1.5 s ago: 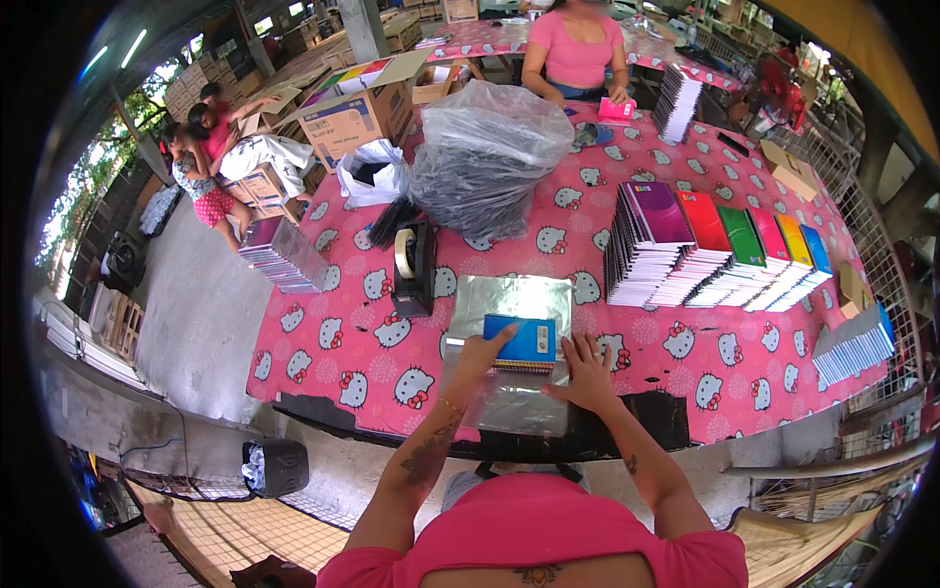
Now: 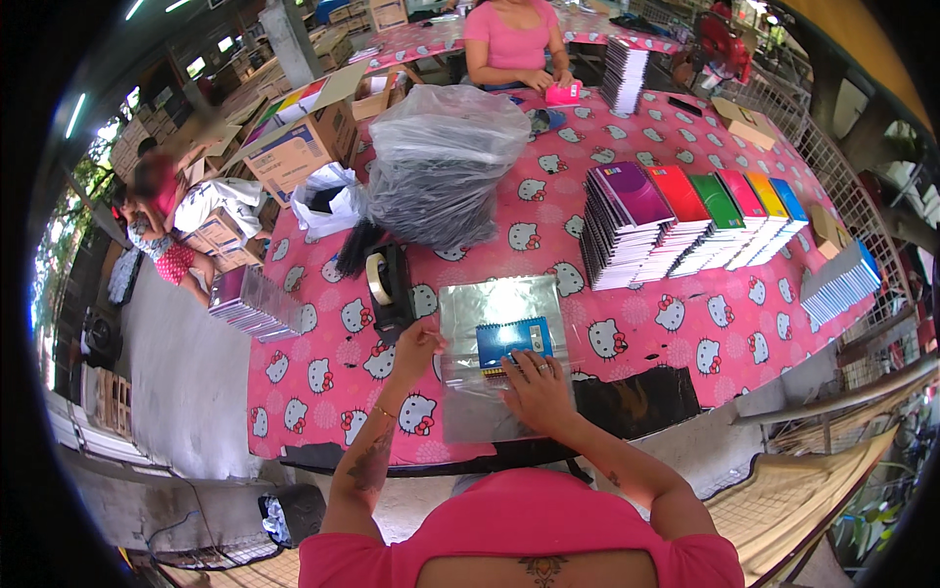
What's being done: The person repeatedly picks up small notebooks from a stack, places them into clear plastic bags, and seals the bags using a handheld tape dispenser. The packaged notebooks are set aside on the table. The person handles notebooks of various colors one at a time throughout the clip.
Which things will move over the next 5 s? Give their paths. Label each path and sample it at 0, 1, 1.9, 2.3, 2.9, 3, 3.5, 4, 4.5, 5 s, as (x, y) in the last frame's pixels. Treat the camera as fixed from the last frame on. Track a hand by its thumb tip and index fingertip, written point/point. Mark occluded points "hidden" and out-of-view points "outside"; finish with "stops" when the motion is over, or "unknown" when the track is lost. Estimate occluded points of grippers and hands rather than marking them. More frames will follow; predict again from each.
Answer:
clear plastic wrapping sheet: (492, 367) (505, 333) (513, 344) (514, 345) (506, 347) (510, 347) (510, 346) (506, 345) (516, 343) (525, 343)
left hand: (445, 339)/(445, 331) (514, 313)/(509, 308) (518, 364)/(521, 338) (520, 366)/(519, 343) (386, 315)/(387, 315) (390, 322)/(391, 320) (490, 343)/(485, 346) (515, 368)/(497, 360) (494, 356)/(483, 326) (519, 365)/(495, 325)
right hand: (505, 394)/(509, 361) (499, 391)/(500, 360) (560, 320)/(544, 307) (535, 366)/(528, 340) (536, 369)/(532, 351) (539, 369)/(534, 351) (535, 373)/(531, 353) (520, 357)/(519, 337) (515, 283)/(527, 302) (541, 359)/(533, 309)

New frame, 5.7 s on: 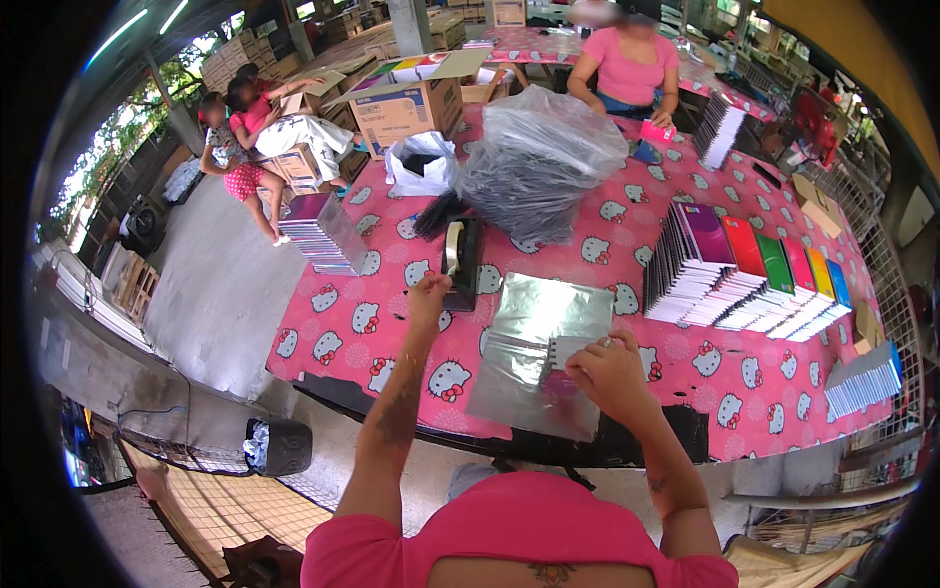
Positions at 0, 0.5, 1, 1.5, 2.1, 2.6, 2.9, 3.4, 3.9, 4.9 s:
bundle of small spiral notebooks: (573, 365) (565, 365) (576, 364) (570, 365) (572, 365) (568, 364) (572, 361) (568, 366) (566, 364) (594, 355)
clear plastic wrapping sheet: (573, 362) (563, 361) (578, 356) (572, 358) (572, 359) (569, 358) (573, 356) (569, 361) (568, 360) (592, 352)
left hand: (446, 283)/(447, 285) (513, 336)/(518, 327) (562, 343)/(572, 341) (573, 334)/(568, 301) (568, 361)/(576, 330) (571, 355)/(569, 344) (571, 346)/(566, 334) (447, 283)/(447, 286) (510, 314)/(505, 309) (577, 373)/(566, 329)
right hand: (570, 379)/(574, 365) (551, 372)/(564, 346) (601, 381)/(615, 351) (583, 368)/(581, 346) (583, 371)/(581, 328) (582, 366)/(583, 343) (580, 352)/(593, 327) (580, 353)/(593, 329) (578, 353)/(594, 328) (584, 384)/(570, 376)

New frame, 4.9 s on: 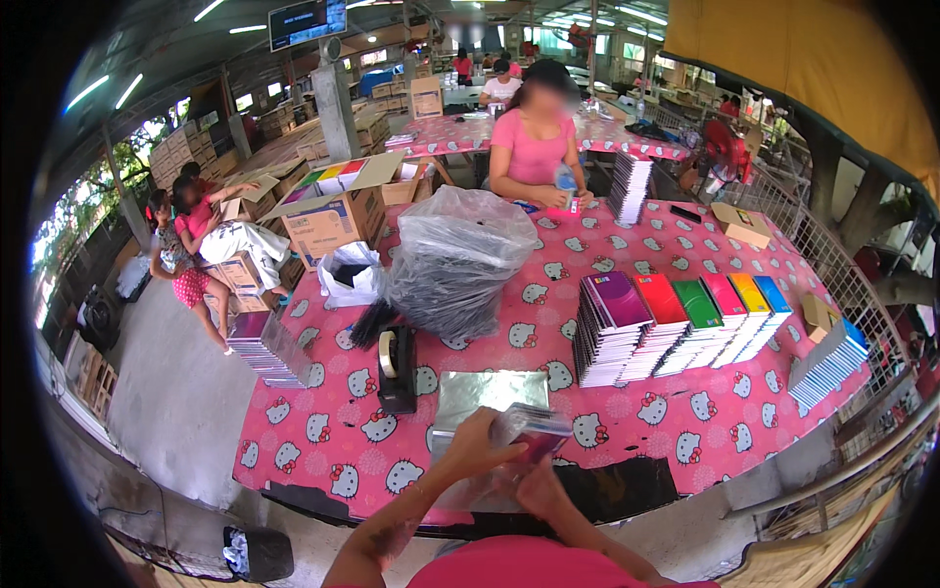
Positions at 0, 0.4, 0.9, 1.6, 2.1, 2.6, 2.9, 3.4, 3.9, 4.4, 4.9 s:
bundle of small spiral notebooks: (535, 434) (520, 452) (510, 456) (504, 450) (515, 460) (515, 453) (517, 455) (518, 457) (516, 460) (515, 453) (517, 452)
clear plastic wrapping sheet: (532, 431) (520, 448) (510, 454) (504, 447) (516, 457) (515, 449) stops
left hand: (521, 452)/(503, 415) (508, 458)/(498, 428) (389, 390)/(391, 392) (494, 440)/(503, 429) (517, 441)/(521, 438) (507, 434)/(505, 411) (510, 433)/(515, 423) (510, 457)/(518, 431) (511, 451)/(514, 435) (410, 387)/(395, 378) (377, 408)/(374, 409)
right hand: (531, 461)/(517, 456) (522, 462)/(526, 426) (496, 464)/(503, 453) (492, 463)/(499, 439) (524, 482)/(514, 456) (527, 441)/(524, 425) (518, 435)/(518, 422) (525, 464)/(518, 425) (525, 457)/(523, 431) (524, 444)/(526, 429) (523, 443)/(527, 425)

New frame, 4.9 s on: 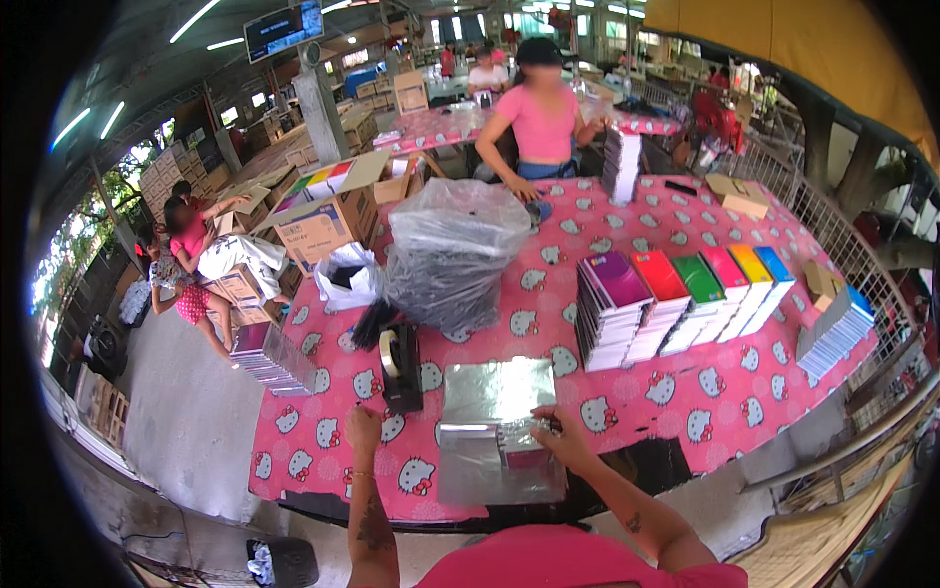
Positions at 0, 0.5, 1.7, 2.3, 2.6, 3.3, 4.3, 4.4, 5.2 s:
bundle of small spiral notebooks: (526, 442) (524, 443) (237, 334) stops
clear plastic wrapping sheet: (526, 440) (524, 441) (237, 334) stops
bundle of small spiral notebooks: hidden hidden hidden hidden hidden (706, 421) (708, 427) (708, 427) (727, 407)
left hand: (384, 409)/(381, 411) (524, 430)/(513, 416) (228, 328)/(232, 353) (530, 357)/(517, 326) (755, 305)/(760, 277) (690, 445)/(702, 429) (731, 397)/(706, 402) (731, 399)/(709, 402) (703, 398)/(709, 375)
right hand: (532, 433)/(534, 414) (531, 433)/(534, 410) (549, 431)/(550, 417) (697, 363)/(716, 341) (778, 301)/(783, 269) (721, 404)/(716, 397) (723, 394)/(712, 387) (725, 392)/(713, 385) (757, 339)/(764, 309)

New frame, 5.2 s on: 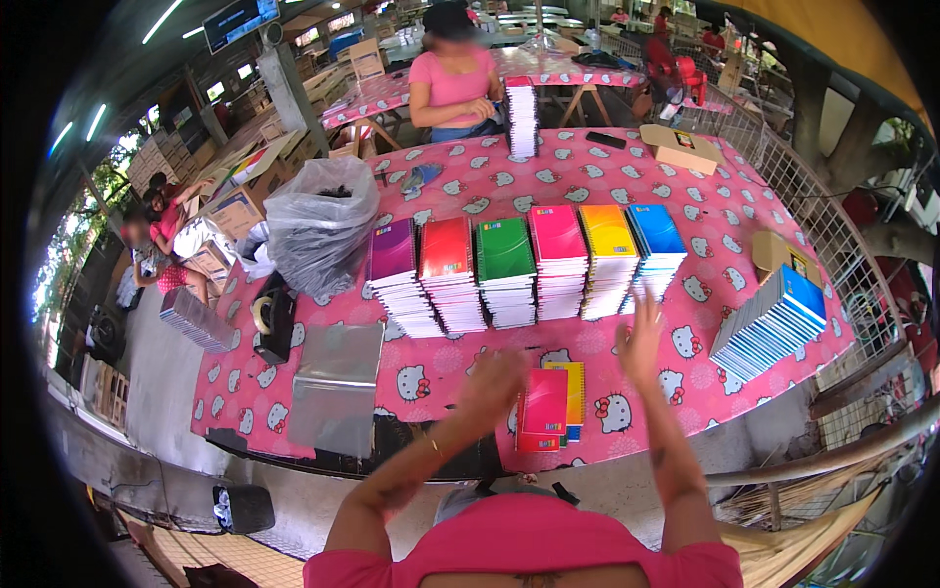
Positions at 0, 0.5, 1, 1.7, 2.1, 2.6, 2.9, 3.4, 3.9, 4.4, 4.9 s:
bundle of small spiral notebooks: (548, 406) (548, 406) (551, 406) (547, 407) (536, 409) (378, 414) (310, 400) (338, 399) (340, 404) (349, 405) (345, 374)
left hand: (520, 387)/(526, 362) (464, 294)/(467, 270) (463, 315)/(448, 300) (518, 384)/(535, 368) (527, 399)/(518, 366) (368, 437)/(369, 420) (313, 437)/(312, 433) (338, 420)/(331, 380) (341, 428)/(337, 384) (348, 429)/(345, 381) (331, 358)/(328, 379)
right hand: (628, 325)/(635, 287) (610, 358)/(612, 343) (580, 405)/(591, 388) (594, 386)/(591, 381) (550, 392)/(552, 392) (390, 392)/(388, 392) (330, 390)/(327, 368) (338, 420)/(361, 377) (335, 427)/(349, 384) (351, 429)/(365, 385) (358, 376)/(381, 365)

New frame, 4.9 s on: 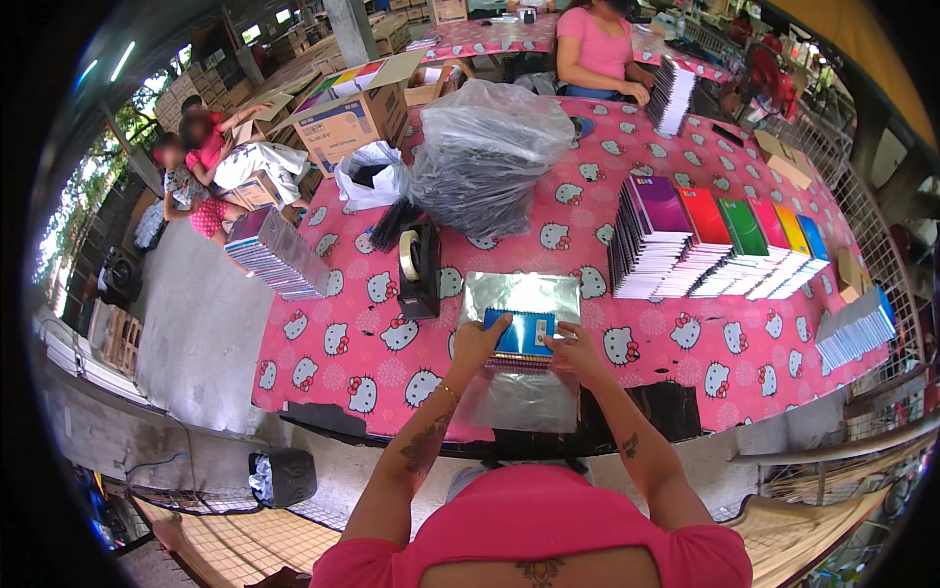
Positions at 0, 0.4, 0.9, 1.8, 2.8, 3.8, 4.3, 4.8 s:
clear plastic wrapping sheet: (520, 360) (520, 360) (516, 366) (515, 368) (512, 326) (516, 332) stops
left hand: (509, 317)/(487, 342) (494, 313)/(479, 330) (481, 409)/(485, 397) (480, 410)/(482, 400) (512, 286)/(512, 279) (513, 326)/(517, 313) (518, 343)/(520, 333) (516, 352)/(516, 328)
right hand: (548, 339)/(558, 327) (555, 337)/(560, 333) (547, 398)/(546, 391) (544, 409)/(545, 401) (504, 374)/(504, 347) (499, 377)/(507, 350) (506, 379)/(508, 352) (524, 362)/(524, 329)

